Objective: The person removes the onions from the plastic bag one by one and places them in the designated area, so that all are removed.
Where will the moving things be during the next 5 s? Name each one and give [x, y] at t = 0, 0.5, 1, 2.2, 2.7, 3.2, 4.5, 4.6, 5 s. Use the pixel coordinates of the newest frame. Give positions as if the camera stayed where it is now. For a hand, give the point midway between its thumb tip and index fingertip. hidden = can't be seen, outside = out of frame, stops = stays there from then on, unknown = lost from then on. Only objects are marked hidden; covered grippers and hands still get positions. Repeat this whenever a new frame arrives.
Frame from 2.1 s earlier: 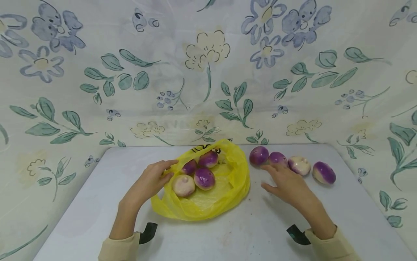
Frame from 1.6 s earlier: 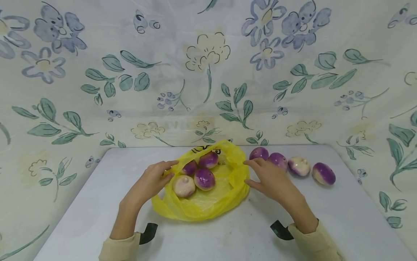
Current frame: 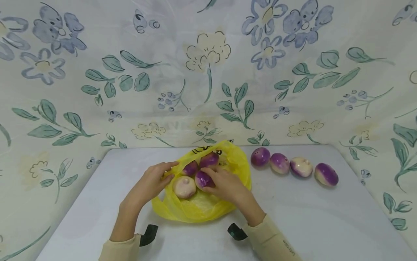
purple onion: [205, 181] [206, 183] [207, 183] [211, 181] [213, 177] [217, 177] [246, 176] [247, 176] [253, 177]
right hand: [191, 178] [191, 182] [192, 183] [198, 181] [199, 178] [203, 178] [230, 177] [233, 177] [238, 177]

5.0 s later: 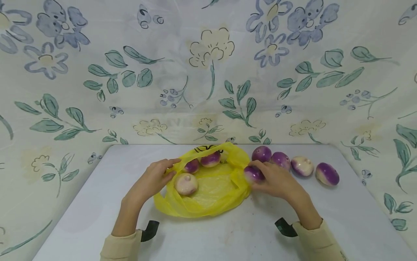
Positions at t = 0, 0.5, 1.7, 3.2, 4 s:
purple onion: [254, 175] [260, 176] [268, 177] stops
right hand: [239, 175] [244, 175] [251, 175] [251, 175] [248, 174]

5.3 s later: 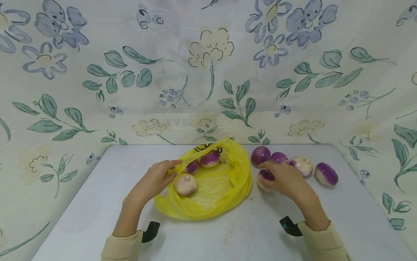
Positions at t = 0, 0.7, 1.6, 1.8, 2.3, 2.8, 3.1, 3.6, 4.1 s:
right hand: [248, 174] [242, 175] [220, 184] [214, 185] [200, 184] [188, 183] [182, 185] [177, 188] [174, 189]

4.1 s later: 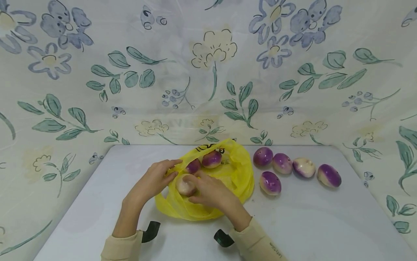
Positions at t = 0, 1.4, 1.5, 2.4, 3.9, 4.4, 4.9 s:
pale white onion: [188, 186] [200, 192] [202, 193] [207, 194] [216, 188] [229, 186] [241, 183]
right hand: [176, 190] [185, 191] [186, 191] [193, 193] [202, 188] [216, 186] [227, 183]

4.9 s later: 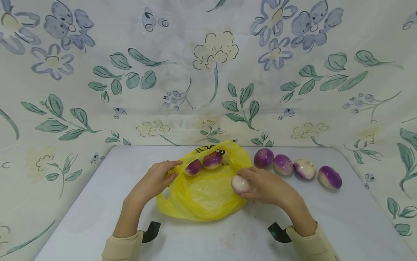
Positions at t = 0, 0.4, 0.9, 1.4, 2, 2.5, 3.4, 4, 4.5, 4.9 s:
pale white onion: [242, 184] [247, 181] [252, 180] [256, 179] [274, 173] [289, 174] [293, 185] [293, 186] stops
right hand: [228, 185] [233, 182] [238, 180] [241, 179] [259, 172] [272, 172] [277, 180] [277, 179] [275, 178] [268, 178]

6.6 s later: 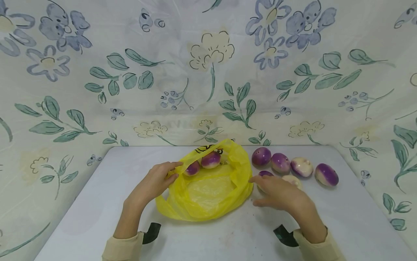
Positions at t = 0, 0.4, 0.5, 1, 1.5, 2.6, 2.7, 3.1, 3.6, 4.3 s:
right hand: [240, 191] [231, 194] [229, 194] [220, 188] [214, 186] [202, 168] [201, 166] [198, 162] [198, 160] [198, 164]

